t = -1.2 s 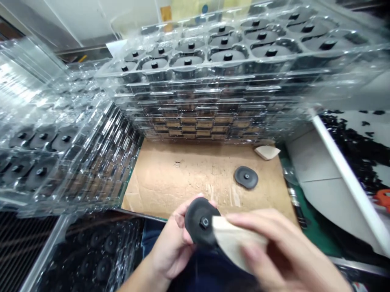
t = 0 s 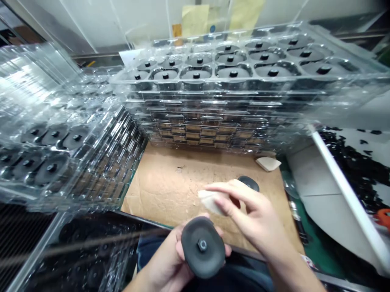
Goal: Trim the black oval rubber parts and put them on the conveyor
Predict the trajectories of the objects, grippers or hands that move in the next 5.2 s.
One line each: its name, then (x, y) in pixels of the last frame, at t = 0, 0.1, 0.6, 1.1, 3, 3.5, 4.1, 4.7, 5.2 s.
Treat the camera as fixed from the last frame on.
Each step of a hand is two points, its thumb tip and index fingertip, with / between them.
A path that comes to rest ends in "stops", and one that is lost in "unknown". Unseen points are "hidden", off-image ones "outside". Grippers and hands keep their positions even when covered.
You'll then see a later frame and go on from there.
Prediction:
black oval rubber part: (203, 246) (200, 244) (179, 235) (177, 241) outside (0, 126) hidden hidden hidden
cream wedge-shaped sponge: (211, 201) (211, 199) (199, 200) stops
black oval rubber part: hidden hidden hidden hidden hidden hidden hidden outside (181, 216)
left hand: (211, 248)/(213, 221) (202, 244)/(209, 217) (153, 235)/(184, 207) (183, 281)/(165, 196) outside unknown
right hand: (212, 200)/(200, 195) (208, 192)/(201, 189) (205, 211)/(198, 209) (181, 247)/(183, 240) unknown

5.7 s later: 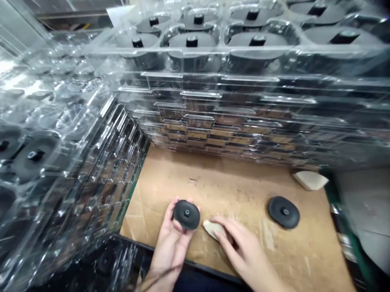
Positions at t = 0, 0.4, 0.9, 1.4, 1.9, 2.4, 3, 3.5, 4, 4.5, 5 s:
cream wedge-shaped sponge: (213, 230) (200, 229) (194, 250) (220, 221) (202, 228) (205, 221) (252, 274) outside outside outside outside
black oval rubber part: (186, 214) (190, 212) (191, 214) (190, 213) (190, 214) (192, 217) (225, 271) outside outside outside outside
left hand: (176, 220)/(179, 201) (186, 218)/(181, 200) (185, 218)/(180, 200) (185, 219)/(180, 200) (188, 220)/(181, 200) (189, 224)/(182, 202) outside/(209, 232) outside/(227, 260) outside/(246, 285) unknown
right hand: (220, 232)/(211, 223) (204, 223)/(194, 221) (197, 236)/(186, 235) (218, 219)/(211, 213) (206, 222)/(196, 221) (214, 217)/(204, 215) outside/(258, 278) outside outside outside outside

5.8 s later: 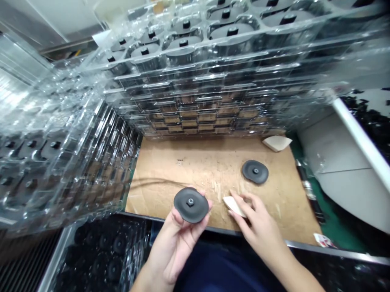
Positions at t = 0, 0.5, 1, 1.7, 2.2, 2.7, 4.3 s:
cream wedge-shaped sponge: (234, 206) (222, 205) (220, 248) (201, 251) (212, 213) (205, 200) (182, 240)
black oval rubber part: (191, 204) (200, 220) (190, 220) (195, 222) (214, 240) hidden (197, 217)
left hand: (179, 206)/(191, 193) (190, 221)/(192, 200) (186, 232)/(190, 196) (204, 233)/(199, 201) (207, 261)/(208, 209) unknown
right hand: (235, 210)/(231, 194) (225, 228)/(208, 212) (227, 251)/(207, 235) (208, 237)/(188, 227) (237, 248)/(210, 234) (219, 211)/(200, 209) (208, 224)/(182, 230)

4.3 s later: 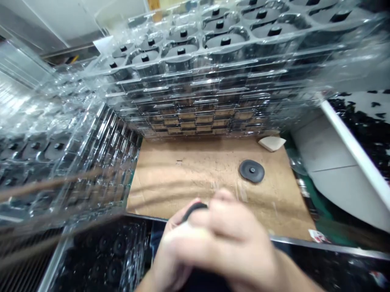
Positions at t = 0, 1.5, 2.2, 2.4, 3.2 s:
cream wedge-shaped sponge: (183, 232) (211, 192) (207, 219) (188, 210) (208, 209)
black oval rubber part: (196, 213) (188, 225) (196, 231) (195, 229) (193, 223)
left hand: (195, 234)/(191, 196) (178, 232)/(184, 198) (187, 228)/(196, 203) unknown
right hand: (206, 217)/(182, 224) (215, 196)/(203, 190) (213, 220)/(189, 217) (215, 231)/(189, 222) (224, 226)/(203, 215)

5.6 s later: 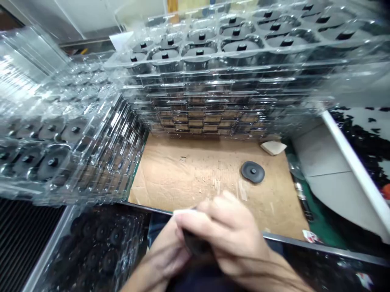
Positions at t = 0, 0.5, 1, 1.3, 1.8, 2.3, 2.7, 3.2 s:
cream wedge-shaped sponge: (182, 215) (213, 228) outside outside (201, 205) (206, 197) stops
black oval rubber part: hidden (185, 248) outside outside (178, 262) (217, 216) (222, 235) (207, 200)
right hand: (214, 221)/(192, 216) (214, 226)/(205, 218) unknown

